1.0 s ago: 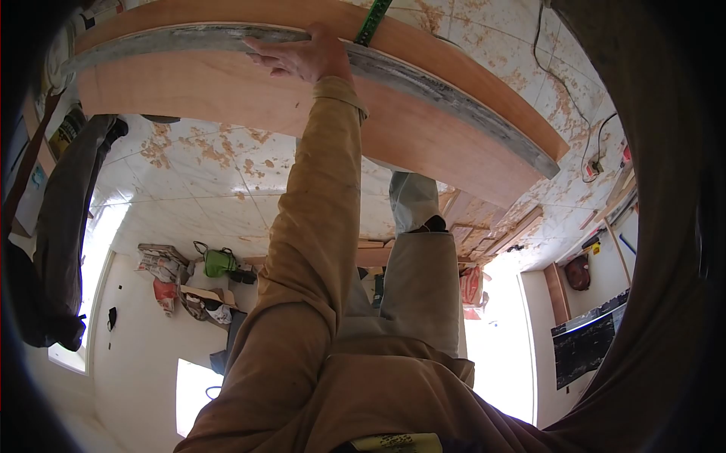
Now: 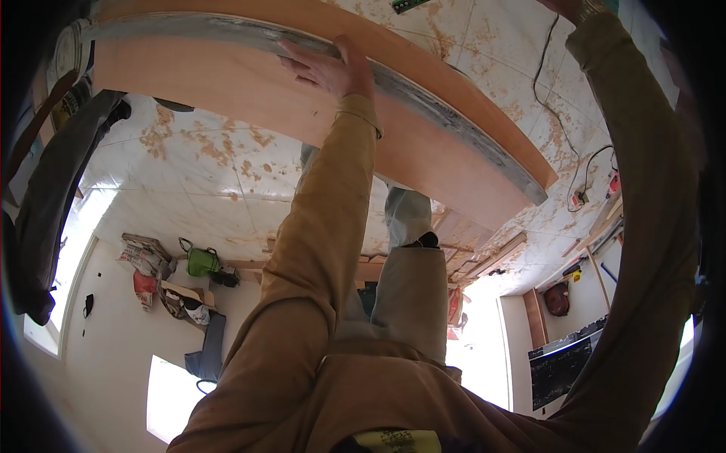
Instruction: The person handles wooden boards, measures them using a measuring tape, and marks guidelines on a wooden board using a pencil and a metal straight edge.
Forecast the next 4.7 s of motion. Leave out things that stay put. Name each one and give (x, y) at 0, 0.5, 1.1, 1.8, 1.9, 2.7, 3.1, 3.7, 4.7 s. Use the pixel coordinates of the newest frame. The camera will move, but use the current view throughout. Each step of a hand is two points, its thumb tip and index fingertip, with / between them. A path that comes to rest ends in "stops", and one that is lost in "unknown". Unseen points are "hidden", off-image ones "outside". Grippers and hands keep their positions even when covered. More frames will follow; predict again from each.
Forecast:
tape measure with green blade: (408, 5) (452, 197) (442, 178) (447, 171) stops
long metal straight edge: (369, 71) (360, 69) (263, 36) (172, 22) (166, 23) (230, 30) (270, 40) (171, 26) hidden
pink-red pencil: hidden (454, 179) (442, 151) (102, 16) (92, 22) (219, 12) (339, 44) (107, 12) hidden
left hand: (336, 43)/(281, 45) (196, 26)/(162, 5) (200, 24)/(142, 22) (201, 28)/(157, 25) (203, 27)/(157, 23) unknown
right hand: outside (453, 207)/(451, 188) (437, 178)/(434, 165) (104, 12)/(103, 11) (93, 21)/(95, 20) unknown

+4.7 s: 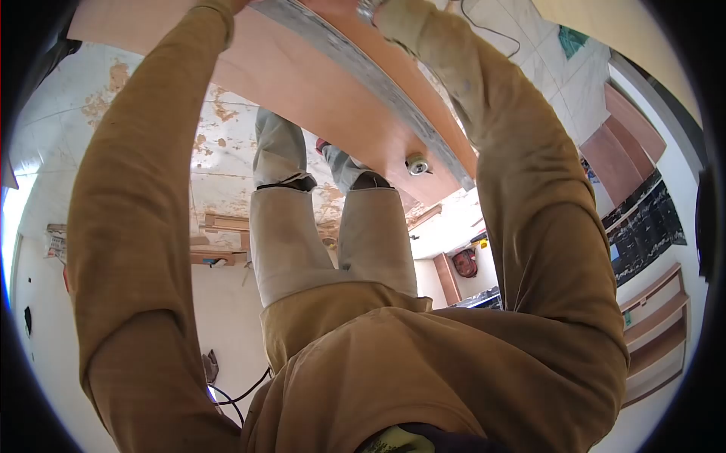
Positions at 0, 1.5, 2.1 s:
tape measure with green blade: (417, 165) (450, 209) (454, 174)
long metal straight edge: hidden (329, 122) (219, 108)
pink-red pencil: hidden (467, 200) (476, 167)

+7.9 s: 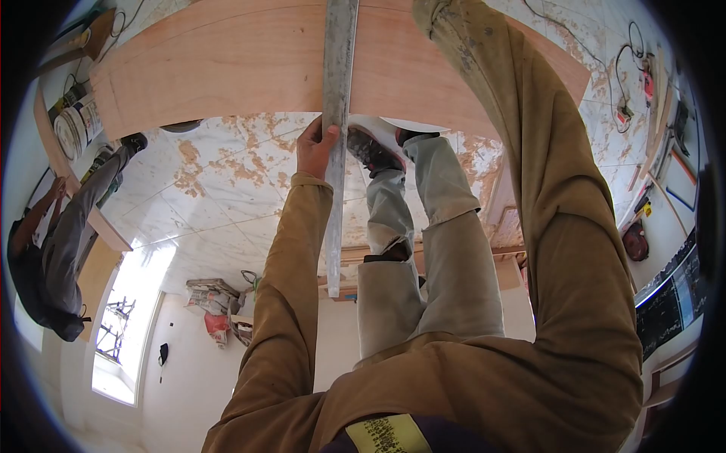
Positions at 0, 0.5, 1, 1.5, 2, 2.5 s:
pink-red pencil: hidden hidden hidden outside outside (361, 4)

